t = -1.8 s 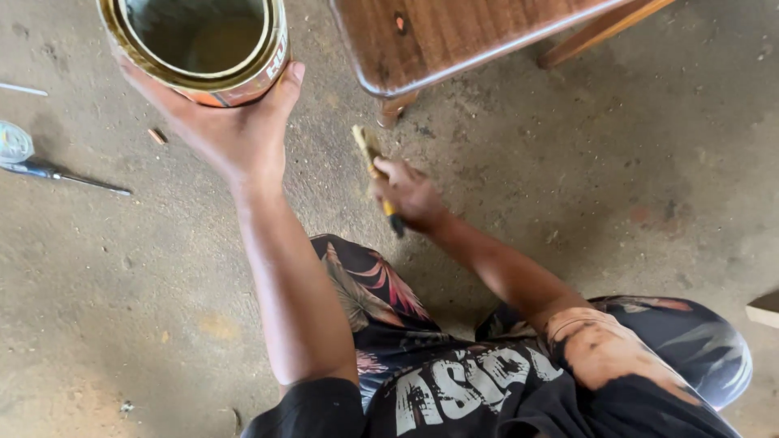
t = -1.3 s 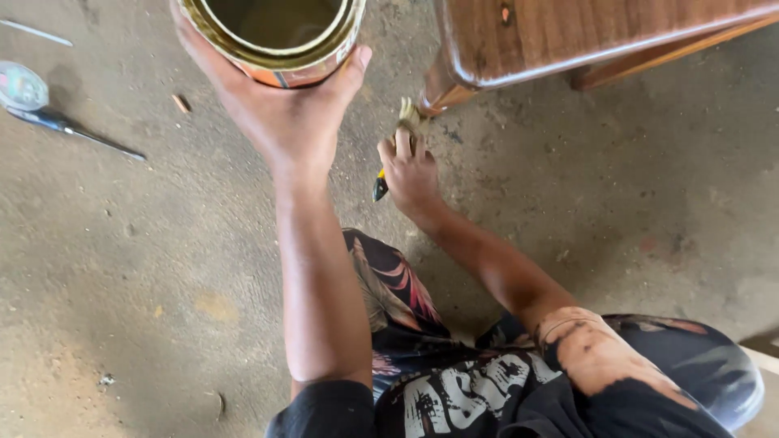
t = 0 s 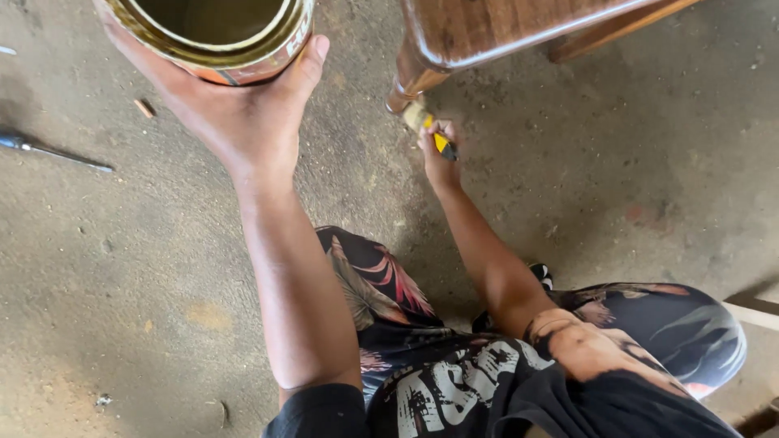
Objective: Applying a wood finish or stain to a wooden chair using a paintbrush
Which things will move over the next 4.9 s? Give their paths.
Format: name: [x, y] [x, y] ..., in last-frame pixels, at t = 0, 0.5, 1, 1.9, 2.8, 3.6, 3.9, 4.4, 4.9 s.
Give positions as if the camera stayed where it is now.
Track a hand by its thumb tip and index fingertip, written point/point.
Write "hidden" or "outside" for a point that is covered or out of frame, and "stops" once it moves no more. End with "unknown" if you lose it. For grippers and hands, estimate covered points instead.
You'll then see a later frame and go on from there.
open orange can of wood finish: [209, 27] [223, 25] [224, 25] [234, 26] [212, 13] [212, 20] [201, 13] outside outside
yellow-handled paintbrush: [428, 127] [410, 149] [407, 148] [432, 124] [351, 119] [355, 142] [499, 126] [428, 96] [439, 118]
left hand: [321, 44]/[116, 6] [332, 45]/[133, 6] [336, 47]/[130, 3] [342, 51]/[142, 1] [326, 48]/[134, 8] [323, 49]/[133, 6] [318, 55]/[138, 18] [335, 47]/outside [344, 43]/outside
right hand: [422, 137]/[428, 135] [404, 149]/[412, 148] [404, 147]/[410, 147] [424, 131]/[428, 127] [342, 113]/[344, 110] [366, 135]/[369, 132] [492, 114]/[497, 114] [432, 74]/[434, 62] [439, 102]/[445, 108]

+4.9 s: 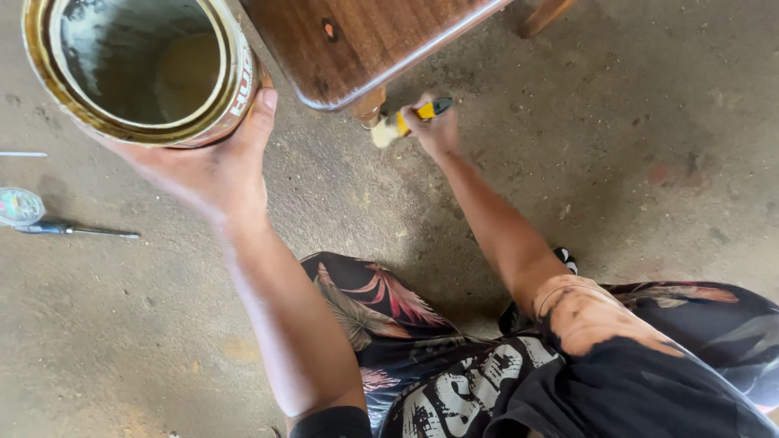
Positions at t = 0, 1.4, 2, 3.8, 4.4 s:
open orange can of wood finish: [144, 63] [128, 82] [120, 37] [114, 66] [115, 57]
yellow-handled paintbrush: [409, 120] [424, 130] [386, 153] [371, 201] [387, 203]
left hand: [263, 90]/[79, 91] [251, 87]/[42, 108] [232, 69]/[26, 27] [225, 88]/[45, 71] [224, 74]/[52, 61]
right hand: [405, 105]/[413, 109] [430, 121]/[444, 127] [375, 159]/[369, 152] [370, 212]/[359, 211] [390, 220]/[388, 215]

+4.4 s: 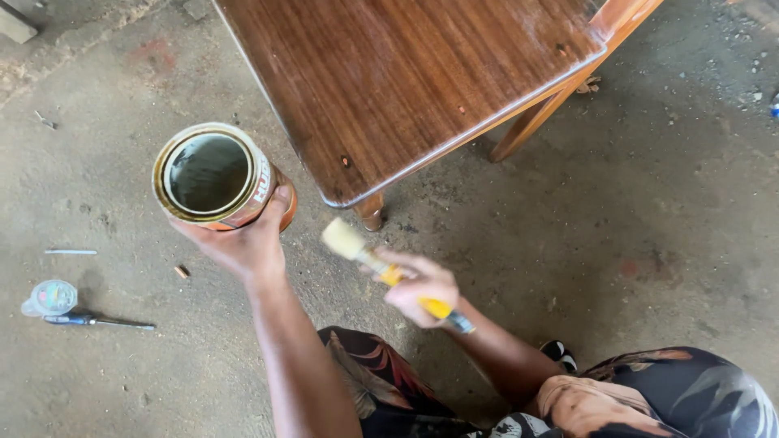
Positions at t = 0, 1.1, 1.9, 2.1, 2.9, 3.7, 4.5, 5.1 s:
yellow-handled paintbrush: [397, 277] [551, 151] [508, 162] [506, 147] [519, 152] [505, 165] [492, 174] [542, 142]
left hand: [284, 187]/[183, 183] [281, 193]/[184, 180] [279, 200]/[193, 182] [279, 200]/[194, 185] [273, 201]/[196, 185] [267, 204]/[193, 188] [273, 201]/[196, 183] [275, 202]/[198, 185]
right hand: [400, 292]/[398, 286] [541, 157]/[546, 150] [492, 158]/[500, 148] [492, 133]/[511, 129] [508, 147]/[524, 146] [499, 167]/[505, 163] [487, 176]/[492, 170] [529, 140]/[537, 147]

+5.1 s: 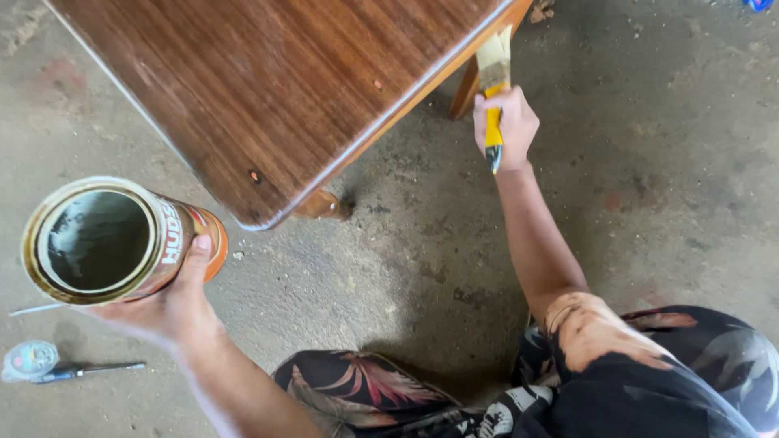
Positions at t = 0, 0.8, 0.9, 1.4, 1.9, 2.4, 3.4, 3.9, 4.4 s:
open orange can of wood finish: [114, 241] [96, 243] [98, 241] [111, 240] [114, 232] [114, 231] [105, 247] [139, 235] [215, 222]
yellow-handled paintbrush: [494, 100] [461, 125] [460, 123] [463, 133] [487, 101] [384, 186] [557, 90] outside [683, 63]
brown wooden chair: [278, 73] [278, 73] [278, 73] [278, 73] [278, 73] [285, 39] [406, 33] [443, 19] [483, 77]
left hand: [192, 242]/[70, 256] [199, 224]/[51, 247] [195, 225]/[45, 248] [205, 230]/[66, 244] [205, 234]/[61, 244] [208, 224]/[65, 241] [195, 231]/[48, 254] [219, 238]/[80, 250] [287, 239]/[142, 225]
right hand: [480, 100]/[490, 108] [448, 129]/[458, 123] [450, 123]/[460, 120] [451, 132]/[461, 127] [473, 92]/[489, 98] [366, 159]/[364, 162] [497, 46]/[468, 55] outside [760, 122]/[728, 70]

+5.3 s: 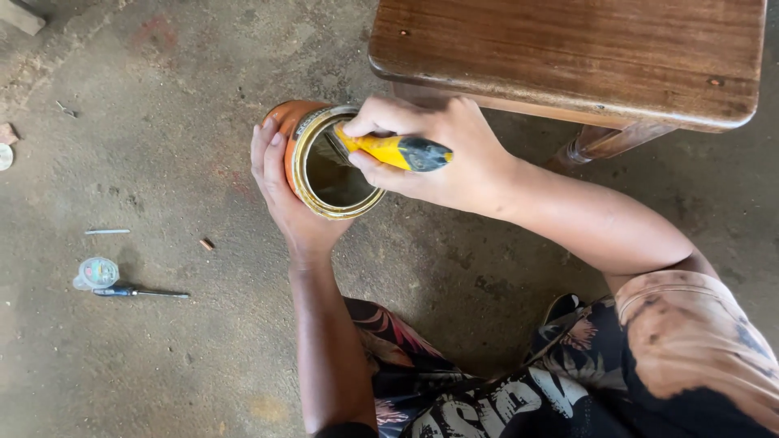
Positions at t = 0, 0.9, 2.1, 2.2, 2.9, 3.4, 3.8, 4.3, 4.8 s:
open orange can of wood finish: [329, 158] [352, 148] [291, 138] [283, 136] [267, 139] [273, 137] [270, 142] [262, 143] [273, 141]
yellow-handled paintbrush: [387, 148] [434, 101] [523, 207] [519, 194] [514, 181] [642, 194] [556, 189] [578, 188] [514, 187]
left hand: [370, 165]/[285, 135] [379, 167]/[305, 113] [335, 160]/[239, 130] [332, 164]/[229, 132] [322, 167]/[222, 137] [319, 158]/[235, 132] [320, 163]/[238, 133] [312, 166]/[224, 134] [322, 156]/[234, 131]
right hand: [356, 156]/[359, 141] [419, 100]/[428, 86] [529, 214]/[533, 212] [511, 197]/[518, 197] [487, 163]/[532, 170] [622, 186]/[619, 179] [535, 178]/[530, 185] [565, 183]/[559, 181] [483, 177]/[488, 181]

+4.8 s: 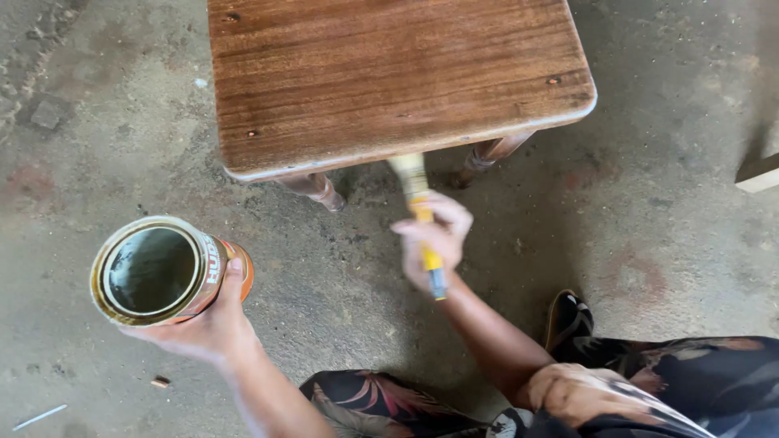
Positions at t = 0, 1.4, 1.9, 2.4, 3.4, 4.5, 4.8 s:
open orange can of wood finish: [166, 271] [165, 266] [160, 261] [157, 263] [140, 270] [166, 256] [170, 261]
yellow-handled paintbrush: [422, 223] [315, 245] [302, 243] [303, 245] [318, 216] [345, 239] [335, 250]
left hand: [229, 261]/[114, 284] [237, 248]/[121, 275] [230, 250]/[114, 278] [226, 254]/[107, 282] [213, 258]/[92, 287] [236, 260]/[118, 270] [239, 259]/[118, 270]
right hand: [391, 223]/[397, 226] [301, 251]/[289, 255] [286, 252]/[274, 254] [289, 255]/[285, 257] [307, 226]/[297, 228] [330, 237]/[325, 235] [327, 246]/[311, 238]

